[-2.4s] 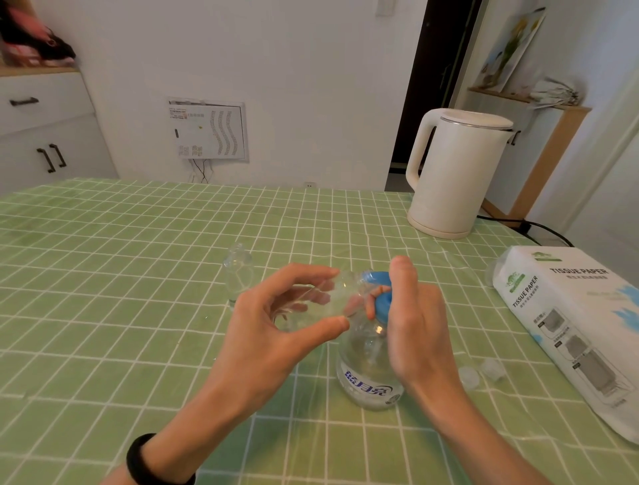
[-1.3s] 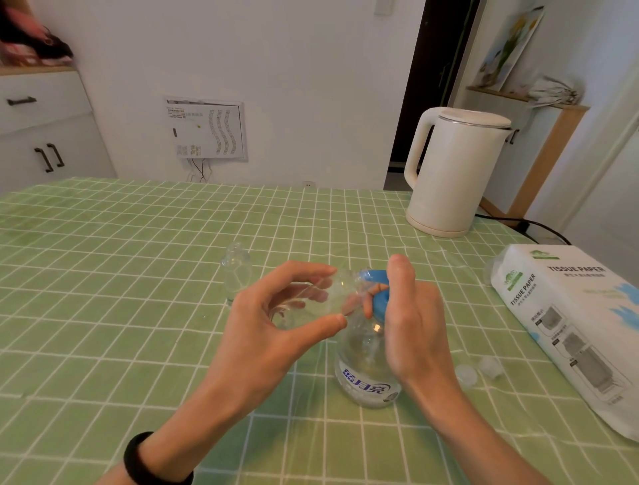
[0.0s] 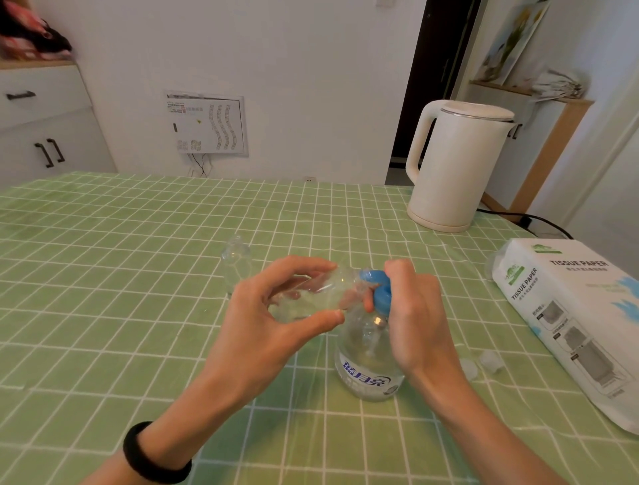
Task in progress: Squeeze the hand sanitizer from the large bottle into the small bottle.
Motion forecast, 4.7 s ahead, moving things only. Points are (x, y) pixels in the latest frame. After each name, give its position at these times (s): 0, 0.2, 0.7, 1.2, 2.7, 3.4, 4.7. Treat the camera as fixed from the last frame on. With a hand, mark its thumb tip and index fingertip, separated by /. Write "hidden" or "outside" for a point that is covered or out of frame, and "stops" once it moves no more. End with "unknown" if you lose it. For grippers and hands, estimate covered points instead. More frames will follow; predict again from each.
right hand: (389, 262)/(376, 317) (394, 251)/(371, 318) (390, 260)/(369, 316) (392, 263)/(367, 313) (393, 258)/(369, 315) (394, 264)/(367, 312) (397, 172)/(349, 227)

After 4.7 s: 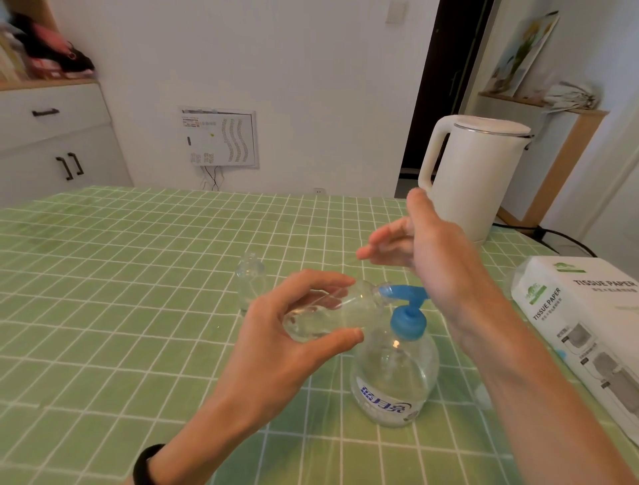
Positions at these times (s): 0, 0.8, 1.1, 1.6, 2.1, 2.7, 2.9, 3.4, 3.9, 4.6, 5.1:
small clear plastic bottle: (330, 311) (332, 316) (331, 320) (333, 318) (332, 318) (333, 318) (332, 320) (331, 317) (333, 319) (338, 324) (335, 325)
left hand: (362, 333)/(352, 279) (363, 337)/(354, 285) (360, 340)/(353, 290) (360, 338)/(353, 288) (364, 340)/(355, 286) (363, 343)/(359, 281) (364, 346)/(360, 286) (366, 343)/(361, 282) (364, 345)/(360, 285) (368, 348)/(361, 289) (365, 351)/(361, 293)
right hand: (415, 192)/(366, 246) (381, 252)/(360, 273) (378, 267)/(354, 287) (378, 265)/(354, 284) (379, 257)/(354, 276) (374, 256)/(354, 282) (372, 266)/(350, 289) (377, 262)/(353, 281) (378, 235)/(360, 262) (381, 253)/(361, 271) (364, 265)/(351, 283)

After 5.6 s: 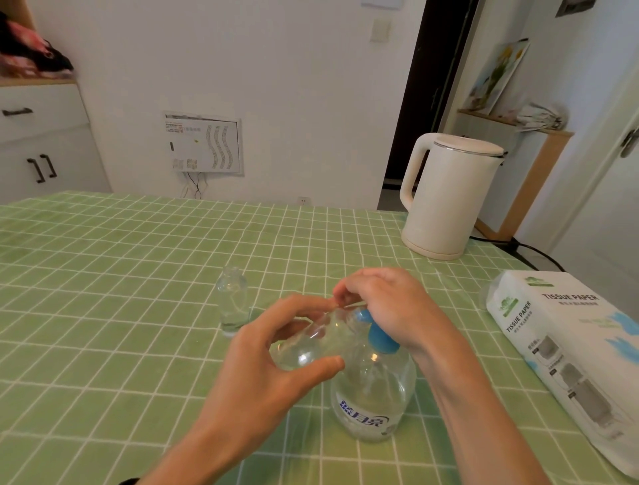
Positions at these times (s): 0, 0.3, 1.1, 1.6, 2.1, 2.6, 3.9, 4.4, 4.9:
small clear plastic bottle: (313, 341) (320, 340) (321, 342) (320, 341) (321, 342) (328, 344) (323, 347) stops
right hand: (346, 284)/(332, 300) (356, 256)/(338, 280) (361, 242)/(334, 281) (386, 221)/(342, 276) (377, 234)/(343, 274) (375, 223)/(339, 267) (371, 237)/(344, 270) (370, 248)/(344, 273) (362, 255)/(339, 284)

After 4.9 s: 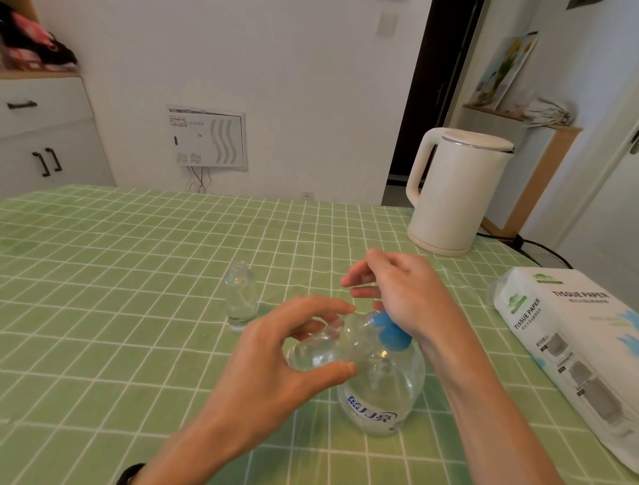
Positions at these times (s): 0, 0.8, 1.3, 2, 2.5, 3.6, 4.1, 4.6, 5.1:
right hand: (371, 250)/(347, 279) (377, 243)/(353, 276) (372, 252)/(350, 279) (378, 243)/(353, 268) (367, 259)/(348, 279) (368, 250)/(342, 279) (382, 221)/(344, 269) (382, 230)/(364, 272) (380, 239)/(367, 269)

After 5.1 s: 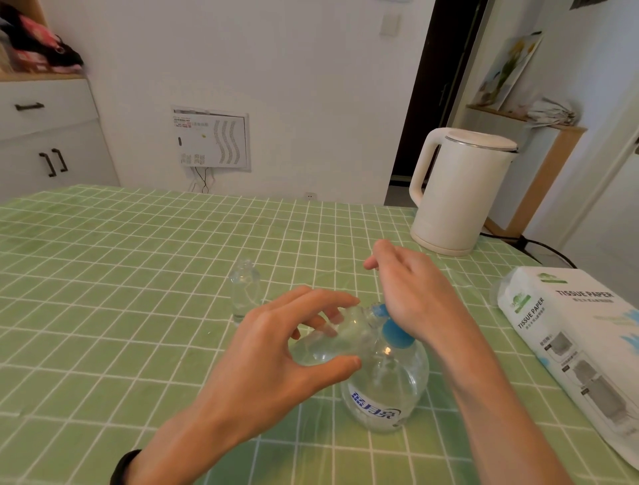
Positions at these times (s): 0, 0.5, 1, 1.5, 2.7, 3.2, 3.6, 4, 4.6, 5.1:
right hand: (384, 238)/(371, 267) (383, 249)/(371, 272) (384, 251)/(371, 274) (385, 241)/(372, 264) (384, 243)/(378, 267) (383, 232)/(390, 219) (380, 241)/(379, 234) (379, 244)/(374, 245) (387, 229)/(383, 255) (411, 203)/(408, 245)

